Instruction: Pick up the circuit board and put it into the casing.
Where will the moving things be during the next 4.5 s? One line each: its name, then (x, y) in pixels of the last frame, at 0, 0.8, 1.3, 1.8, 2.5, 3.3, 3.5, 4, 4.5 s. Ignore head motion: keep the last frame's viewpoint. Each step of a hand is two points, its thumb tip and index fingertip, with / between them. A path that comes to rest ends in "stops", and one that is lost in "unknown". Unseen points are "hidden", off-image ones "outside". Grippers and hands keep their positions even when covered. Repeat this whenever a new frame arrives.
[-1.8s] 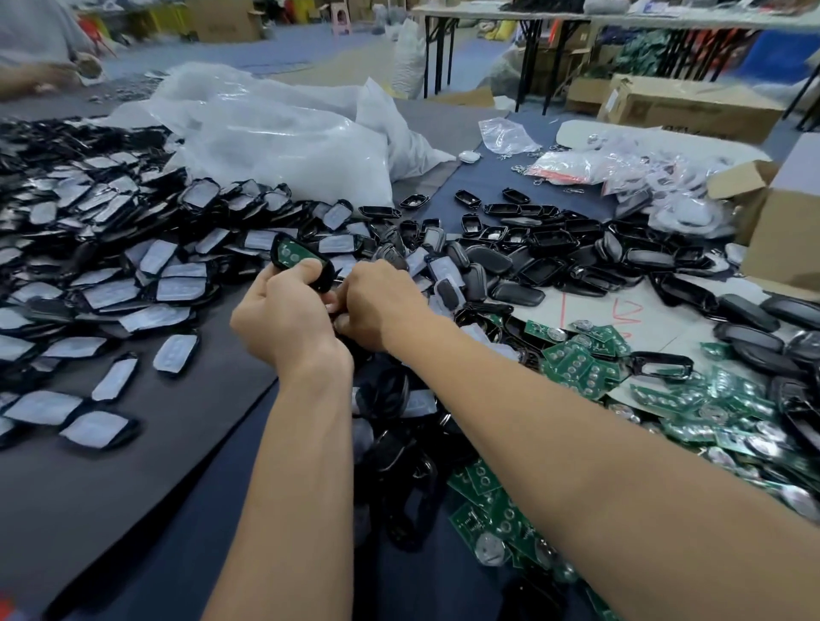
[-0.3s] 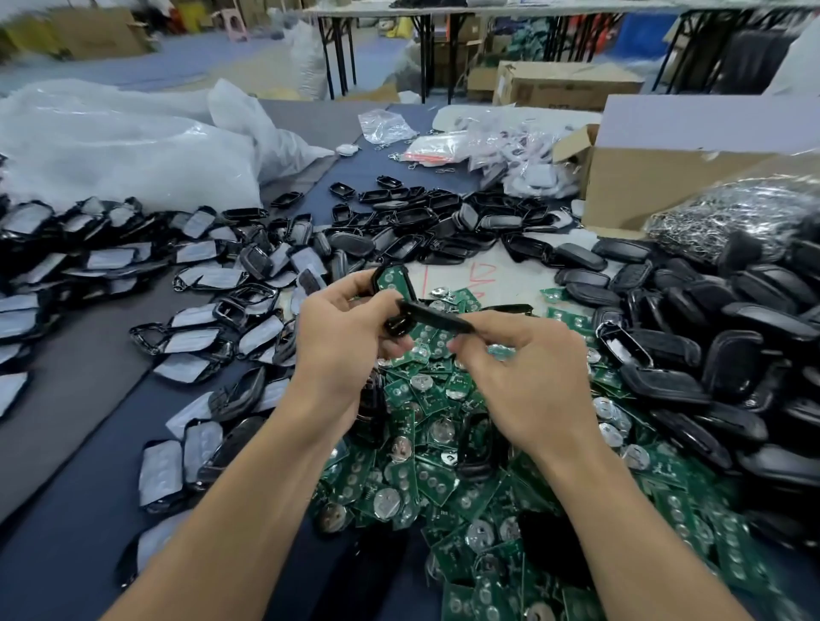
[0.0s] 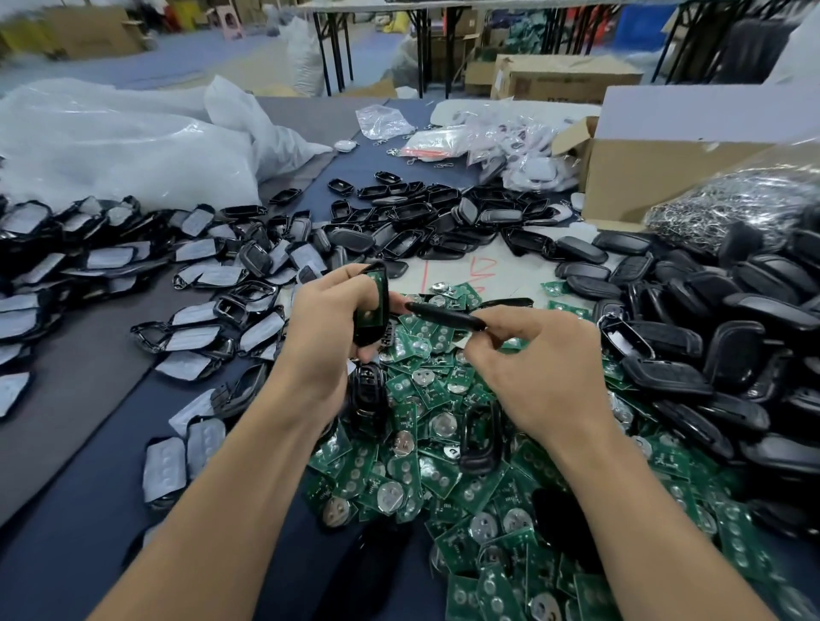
black key fob casing with circuit board: (372, 303) (403, 306) (430, 311) (459, 317) (450, 329) (452, 332) (460, 330) (452, 305) (435, 320)
black key fob cover: (445, 315) (444, 326) (456, 312) (471, 315) (458, 326) (457, 326) (465, 325) (454, 298) (441, 316)
left hand: (380, 308)/(382, 305) (416, 312)/(419, 302) (435, 315)/(440, 292) (453, 318)/(478, 290) (448, 320)/(454, 292) (444, 311)/(455, 303) (450, 314)/(459, 300) (464, 300)/(476, 307) (416, 281)/(466, 317)
right hand: (472, 335)/(455, 319) (430, 361)/(440, 293) (447, 347)/(452, 304) (447, 343)/(460, 303) (446, 354)/(442, 289) (458, 326)/(447, 307) (460, 332)/(461, 302) (452, 328)/(454, 313) (426, 347)/(425, 341)

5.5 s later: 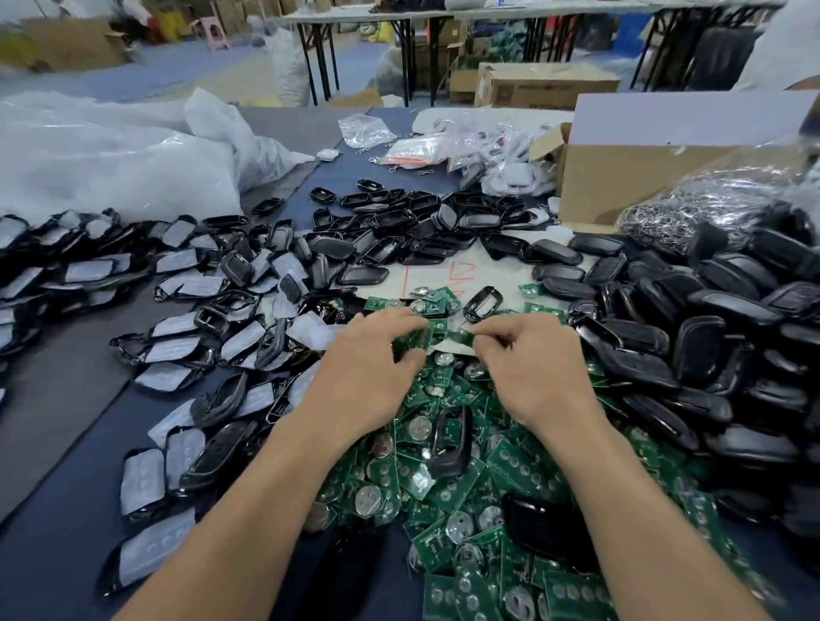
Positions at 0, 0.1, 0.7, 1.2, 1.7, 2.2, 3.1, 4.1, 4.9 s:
green circuit board: hidden (471, 323) (496, 312) (503, 318) (491, 326) (486, 333) (499, 311) (512, 302) (490, 304)
black key fob casing: hidden hidden hidden hidden hidden hidden (483, 337) (497, 363) (474, 311)
black key fob frame: hidden hidden hidden (430, 266) (443, 346) (442, 352) hidden hidden hidden
left hand: (420, 346)/(429, 315) (416, 345)/(432, 326) (419, 247)/(428, 218) (419, 270)/(436, 264) (420, 346)/(444, 306) (372, 269)/(374, 260) (479, 352)/(480, 309) (498, 375)/(511, 365) (486, 330)/(444, 274)
right hand: (476, 335)/(461, 328) (490, 326)/(470, 338) (496, 315)/(488, 315) (488, 341)/(482, 312) (495, 342)/(463, 328) (461, 339)/(464, 336) (508, 312)/(520, 307) (520, 303)/(535, 300) (490, 312)/(507, 313)

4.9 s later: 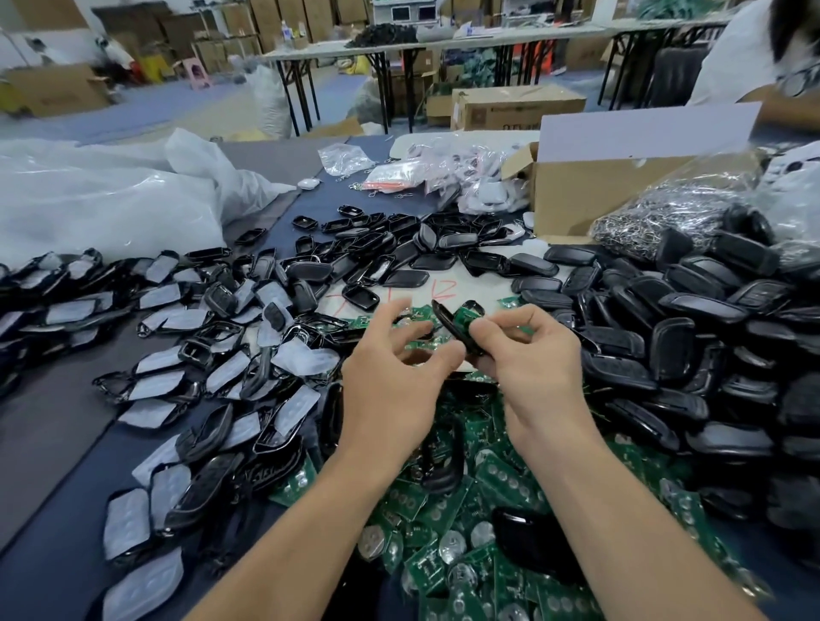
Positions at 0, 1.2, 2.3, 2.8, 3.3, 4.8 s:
green circuit board: (468, 319) (448, 327) (453, 333) (454, 340) (428, 343) (121, 310)
black key fob casing: (454, 327) (439, 320) (447, 320) (446, 325) (424, 338) (124, 320)
left hand: (465, 345)/(422, 292) (432, 336)/(434, 321) (436, 343)/(440, 325) (444, 346)/(451, 330) (434, 345)/(456, 324) (127, 328)/(112, 314)
right hand: (469, 326)/(485, 327) (461, 321)/(470, 313) (467, 319)/(472, 320) (463, 319)/(470, 323) (444, 333)/(439, 324) (206, 369)/(178, 371)

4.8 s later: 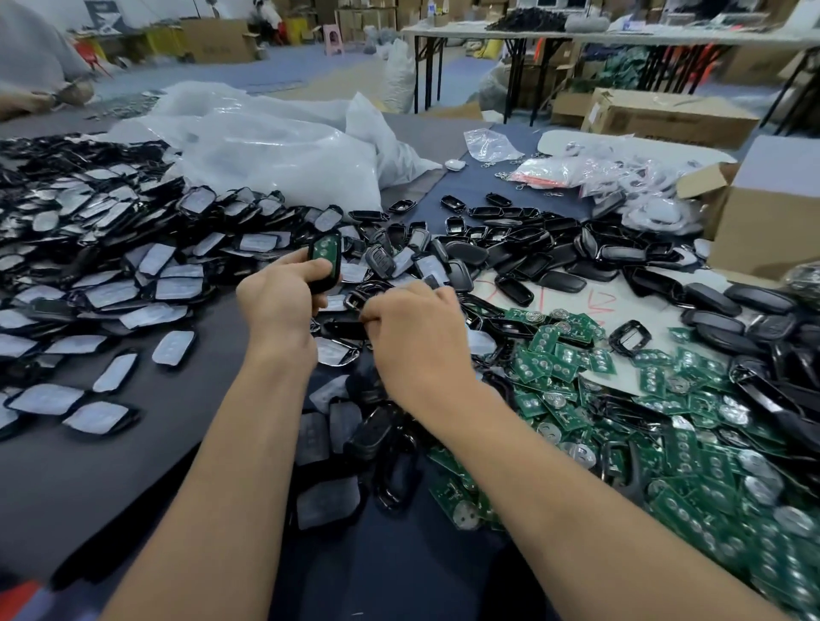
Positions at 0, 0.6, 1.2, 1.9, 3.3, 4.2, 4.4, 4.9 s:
green circuit board: (325, 253) (499, 335) (543, 335) (549, 345) hidden hidden hidden hidden
black key fob casing: (325, 262) (499, 344) (541, 342) (545, 354) (564, 346) (568, 357) (573, 359) (573, 367)
black key fob cover: hidden (564, 338) (611, 334) (587, 360) (578, 344) (580, 358) (584, 362) (583, 370)
left hand: (325, 270)/(319, 255) (497, 350)/(510, 353) (555, 345)/(557, 343) (554, 357)/(580, 351) (551, 353)/(582, 313) (558, 383)/(595, 324) (563, 377)/(597, 326) (564, 378)/(580, 333)
right hand: (384, 323)/(361, 319) (579, 358)/(571, 345) (620, 357)/(621, 351) (597, 371)/(601, 331) (571, 369)/(576, 329) (574, 383)/(569, 327) (578, 381)/(575, 327) (576, 388)/(566, 333)

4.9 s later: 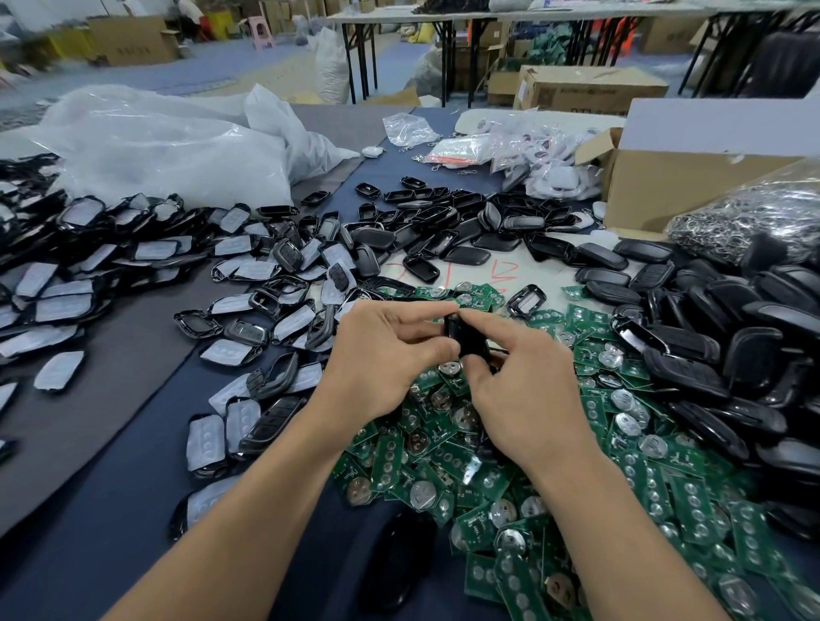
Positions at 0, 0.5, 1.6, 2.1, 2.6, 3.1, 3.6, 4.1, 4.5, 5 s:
black key fob casing: (460, 335) (459, 347) (453, 325) (439, 330) hidden hidden hidden hidden hidden hidden
black key fob cover: (469, 337) (467, 347) (458, 321) (444, 327) hidden hidden hidden hidden hidden hidden
left hand: (454, 347)/(461, 302) (446, 326)/(455, 316) (456, 322)/(458, 292) (423, 283)/(463, 307) (366, 246)/(393, 253) (365, 347)/(358, 349) (341, 366)/(360, 345) (335, 363)/(348, 352) (346, 324)/(338, 341) (422, 377)/(404, 309)
right hand: (466, 355)/(452, 304) (459, 362)/(440, 307) (465, 336)/(460, 311) (437, 342)/(439, 329) (563, 255)/(525, 262) (395, 378)/(385, 337) (449, 361)/(444, 370) (454, 358)/(447, 362) (461, 348)/(450, 365) (463, 337)/(451, 338)

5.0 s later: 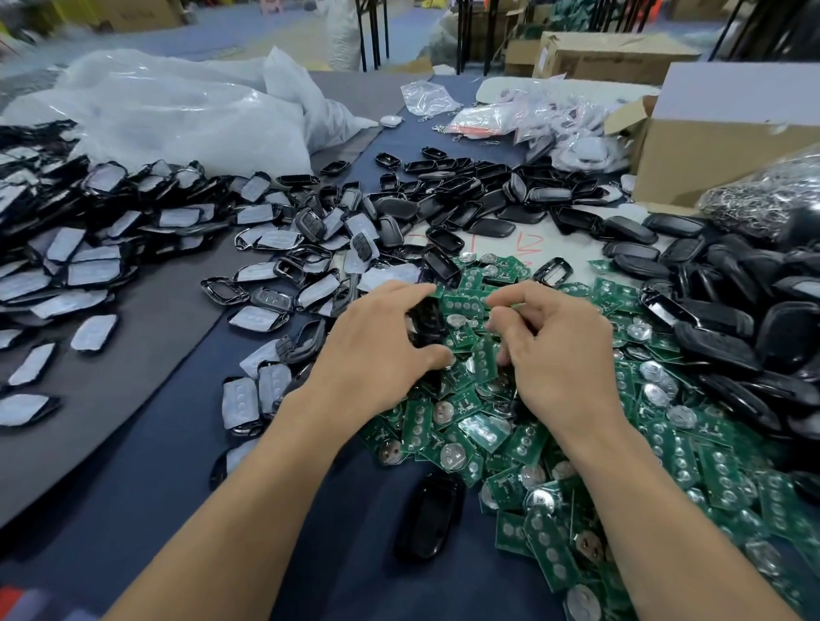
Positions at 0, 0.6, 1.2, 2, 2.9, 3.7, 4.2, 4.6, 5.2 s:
green circuit board: hidden (517, 309) (558, 293) (566, 292) hidden (557, 293) (525, 318) (538, 289) (530, 300)
black key fob casing: hidden hidden hidden (455, 241) (492, 264) (530, 288) (509, 310) (531, 277) (529, 286)
left hand: (451, 346)/(432, 278) (389, 302)/(414, 284) (445, 318)/(442, 276) (442, 239)/(457, 219) (466, 268)/(468, 259) (516, 310)/(512, 281) (501, 297)/(519, 276) (520, 311)/(537, 284) (509, 295)/(550, 282)
right hand: (494, 307)/(482, 307) (503, 315)/(511, 314) (530, 293)/(540, 281) (533, 296)/(539, 283) (557, 282)/(561, 279) (561, 283)/(579, 268) (528, 310)/(537, 297) (549, 290)/(562, 286) (544, 296)/(542, 274)

